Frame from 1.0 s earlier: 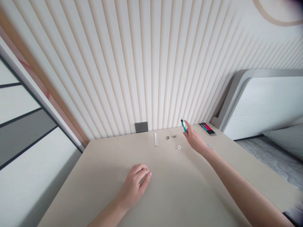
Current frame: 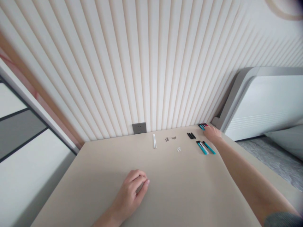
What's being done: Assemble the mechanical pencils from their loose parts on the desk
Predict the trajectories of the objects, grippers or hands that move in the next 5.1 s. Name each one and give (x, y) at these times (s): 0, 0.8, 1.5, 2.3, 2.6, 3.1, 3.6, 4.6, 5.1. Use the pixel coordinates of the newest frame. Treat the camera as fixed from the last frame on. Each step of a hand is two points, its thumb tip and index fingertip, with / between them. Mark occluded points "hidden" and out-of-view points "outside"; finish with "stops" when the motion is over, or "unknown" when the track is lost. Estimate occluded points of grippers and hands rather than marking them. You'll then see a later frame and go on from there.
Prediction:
black grip section: (189, 136) (189, 136) (189, 136) (182, 134) (147, 158) (141, 166) (144, 169) (146, 171) (147, 173)
left hand: (147, 181)/(148, 188) (147, 181)/(148, 188) (148, 182)/(149, 189) (148, 182)/(149, 188) (141, 171)/(143, 164) (139, 169)/(141, 170) (144, 172)/(145, 174) (145, 176)/(147, 173) (145, 178)/(147, 174)
right hand: (205, 131)/(205, 131) (208, 132)/(208, 133) (195, 135)/(194, 135) (185, 137)/(183, 134) (151, 161)/(148, 158) (152, 160)/(148, 159) (167, 144)/(167, 144) (163, 149)/(163, 151) (159, 158)/(160, 160)

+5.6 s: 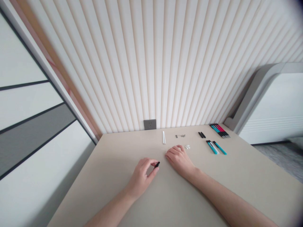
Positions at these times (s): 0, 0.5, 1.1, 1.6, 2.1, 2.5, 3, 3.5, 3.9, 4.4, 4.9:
thin white refill tube: (165, 137) (165, 137) (165, 137) (165, 137) (165, 137) (166, 137) (168, 140) (169, 147) (167, 150) (165, 149) (169, 156)
right hand: (167, 155)/(167, 158) (166, 160)/(161, 158) (167, 164)/(159, 161) (167, 169)/(158, 166) (166, 151)/(163, 144) (165, 152)/(164, 144) (166, 152)/(168, 150) (175, 151)/(176, 155) (174, 151)/(174, 155) (170, 155)/(166, 156) (166, 162)/(165, 163)

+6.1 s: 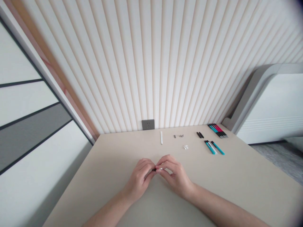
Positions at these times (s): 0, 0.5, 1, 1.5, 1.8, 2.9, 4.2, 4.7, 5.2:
black grip section: (154, 169) (155, 169) (155, 169) (153, 165) (152, 165) (150, 163) (149, 162) (150, 162) (152, 162)
thin white refill tube: (160, 169) (162, 166) (162, 165) (154, 160) (146, 161) (147, 156) (145, 154) stops
silver cone tip: (180, 136) (180, 136) (180, 136) (180, 136) (180, 136) (180, 136) (179, 141) (158, 165) (157, 167)
left hand: (156, 172)/(157, 171) (156, 171)/(158, 170) (156, 172)/(158, 171) (152, 168)/(154, 163) (151, 166)/(151, 163) (148, 162)/(145, 148) (148, 162)/(143, 148) stops
right hand: (158, 170)/(158, 171) (160, 168)/(159, 169) (160, 167)/(159, 169) (162, 164)/(158, 160) (169, 152)/(167, 154) (190, 140)/(191, 144) (180, 142)/(179, 143) (161, 166)/(159, 165) (158, 170)/(156, 169)

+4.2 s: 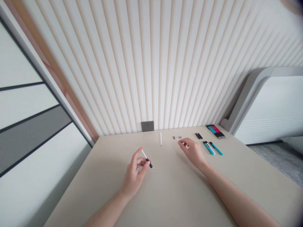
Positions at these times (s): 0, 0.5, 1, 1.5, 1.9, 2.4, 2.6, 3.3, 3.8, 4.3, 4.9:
black grip section: (149, 163) (150, 163) (152, 163) (153, 163) (157, 159) (158, 159) (158, 160) (157, 166) (156, 164) (155, 163) (156, 166)
thin white refill tube: (144, 155) (143, 156) (144, 156) (144, 156) (149, 158) (150, 161) (150, 161) (148, 167) stops
silver cone tip: (178, 142) (157, 166) (157, 168) (158, 166) (164, 158) (165, 157) (164, 159) (163, 165) (161, 164) (161, 162) (163, 165)
left hand: (148, 163)/(142, 149) (149, 162)/(141, 150) (150, 162)/(142, 150) (149, 161)/(142, 153) (145, 158)/(145, 157) (147, 160)/(147, 167) (148, 161)/(151, 163) (153, 167)/(154, 167) stops
right hand: (180, 143)/(178, 144) (161, 167)/(158, 166) (158, 171)/(156, 170) (160, 169)/(155, 168) (164, 161)/(160, 159) (166, 159)/(162, 157) (165, 161)/(161, 159) (163, 163)/(163, 171) (164, 164)/(162, 167) (164, 164)/(161, 165) (163, 167)/(162, 168)

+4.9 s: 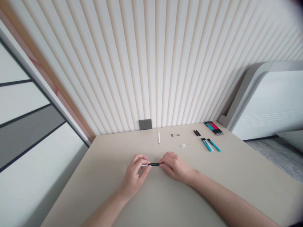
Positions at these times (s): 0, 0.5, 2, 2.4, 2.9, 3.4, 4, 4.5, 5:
black grip section: (154, 165) (153, 164) (151, 164) (152, 166) stops
thin white refill tube: (145, 165) (142, 160) (154, 157) (155, 158) (156, 158) (153, 156) (150, 153) stops
silver cone tip: (160, 164) (159, 166) hidden hidden hidden (148, 178) (148, 175) (149, 177) (151, 178)
teal barrel with black clip: (206, 144) (206, 144) hidden (190, 133) (182, 142) (184, 145) (183, 146) (177, 150) hidden
left hand: (149, 166)/(150, 166) (148, 163)/(140, 148) (152, 167)/(153, 165) (153, 168)/(154, 167) (153, 169)/(154, 167) (151, 166)/(149, 153) (149, 164)/(151, 154) (151, 165)/(157, 162) (155, 167)/(158, 159)
right hand: (162, 166)/(160, 167) (160, 168)/(158, 169) (202, 141)/(202, 143) (189, 135)/(188, 133) (184, 134)/(181, 132) (183, 144)/(184, 146) (183, 146)/(184, 148) (170, 147)/(170, 150) (159, 156)/(159, 163)

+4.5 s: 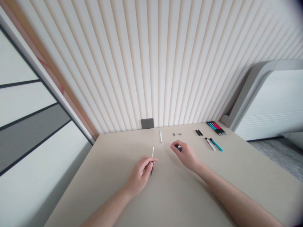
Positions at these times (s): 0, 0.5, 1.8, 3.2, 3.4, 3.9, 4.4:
black grip section: (152, 167) (153, 165) hidden (149, 159) (151, 162) (149, 164) (151, 166)
thin white refill tube: (153, 153) (153, 152) (150, 152) (149, 151) (153, 155) (156, 156) (158, 160)
teal barrel with black clip: (179, 148) hidden (164, 156) (168, 147) (168, 147) (167, 150) (166, 154)
left hand: (153, 163)/(158, 161) (157, 165)/(160, 158) (154, 163)/(157, 162) (151, 162)/(152, 158) (153, 164)/(152, 158) (152, 164)/(154, 159) (155, 165)/(158, 163)
right hand: (172, 146)/(172, 149) (161, 155)/(160, 161) (171, 145)/(169, 153) (172, 145)/(169, 147) (174, 144)/(173, 147) (172, 145)/(173, 149) (169, 150)/(170, 152)

